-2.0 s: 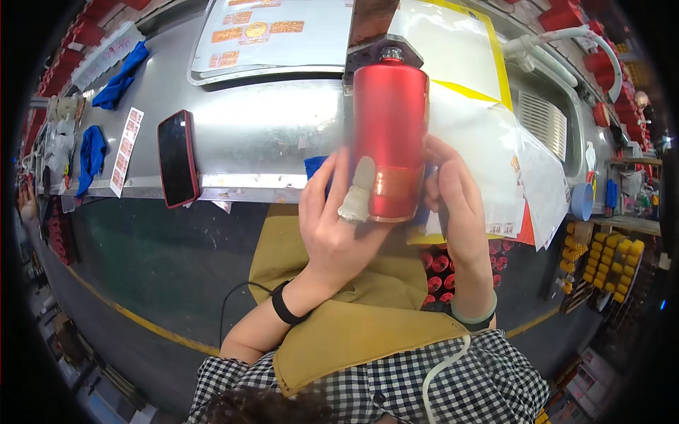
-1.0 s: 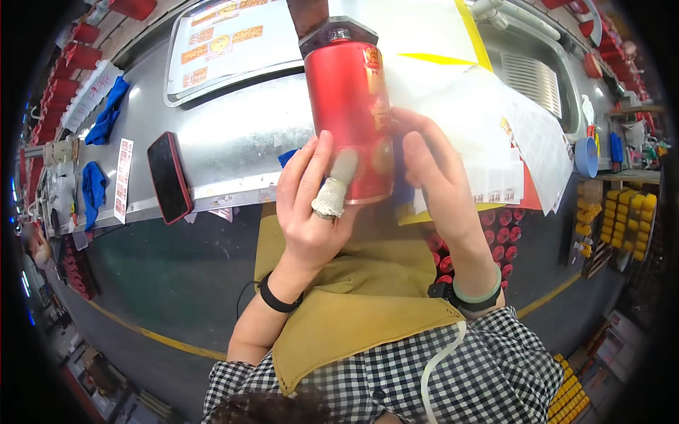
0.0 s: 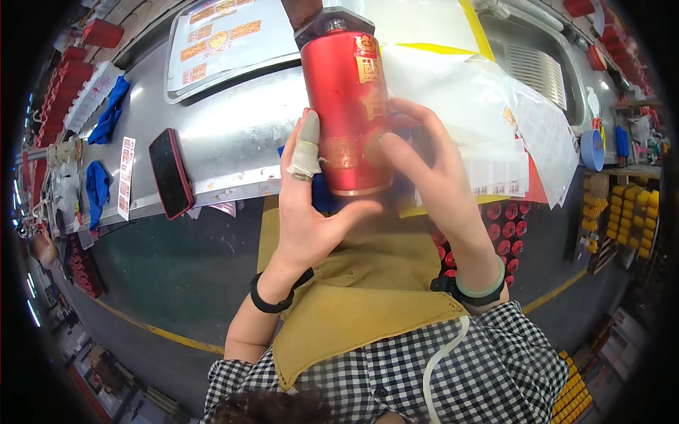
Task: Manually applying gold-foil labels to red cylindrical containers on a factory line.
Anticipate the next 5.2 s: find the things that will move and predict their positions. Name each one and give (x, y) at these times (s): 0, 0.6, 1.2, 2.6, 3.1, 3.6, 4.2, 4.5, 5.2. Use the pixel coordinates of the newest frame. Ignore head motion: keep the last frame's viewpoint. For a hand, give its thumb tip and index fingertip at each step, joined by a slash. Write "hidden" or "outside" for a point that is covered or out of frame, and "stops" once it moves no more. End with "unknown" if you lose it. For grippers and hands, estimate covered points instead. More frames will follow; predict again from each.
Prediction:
black flat scraper: hidden hidden (422, 137) (445, 127) (437, 136) (441, 134) (420, 183) (414, 185) (407, 193)
left hand: (372, 196)/(320, 118) (362, 163)/(311, 95) (376, 203)/(311, 111) (358, 187)/(312, 123) (360, 171)/(308, 97) (352, 183)/(340, 156) (350, 161)/(303, 95) (353, 156)/(308, 86) (360, 158)/(313, 84)
right hand: (385, 138)/(392, 105) (384, 141)/(389, 108) (426, 121)/(427, 94) (448, 123)/(443, 93) (440, 130)/(436, 103) (445, 127)/(445, 98) (418, 173)/(413, 151) (412, 177)/(408, 156) (410, 177)/(404, 158)

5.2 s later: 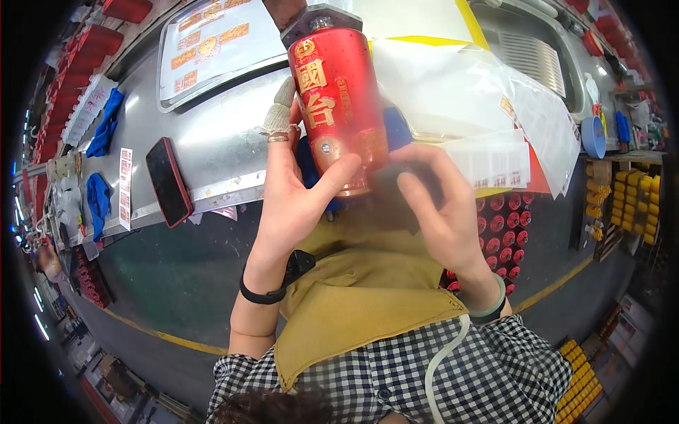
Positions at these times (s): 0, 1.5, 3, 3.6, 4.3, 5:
black flat scraper: (403, 191) (395, 195) (428, 165) (432, 153) stops
left hand: (354, 158)/(302, 85) (366, 167)/(300, 85) (352, 188)/(313, 152) (339, 186)/(341, 178) (357, 187)/(338, 160) (361, 184)/(359, 162)
right hand: (406, 174)/(399, 155) (401, 179)/(394, 163) (432, 150)/(427, 131) (436, 150)/(440, 121) (429, 150)/(432, 125) (432, 149)/(434, 127)

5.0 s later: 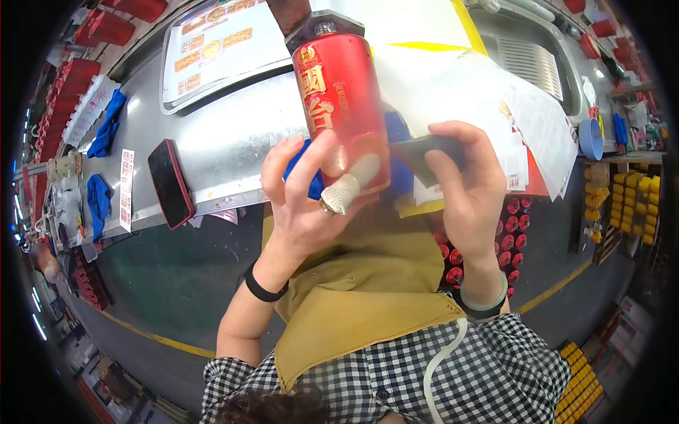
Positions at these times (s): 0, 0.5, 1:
black flat scraper: (428, 158) (394, 151) (396, 151)
left hand: (362, 187)/(361, 164) (361, 179)/(313, 129) (351, 182)/(307, 119)
right hand: (431, 151)/(434, 130) (407, 175)/(398, 159) (395, 200)/(386, 175)

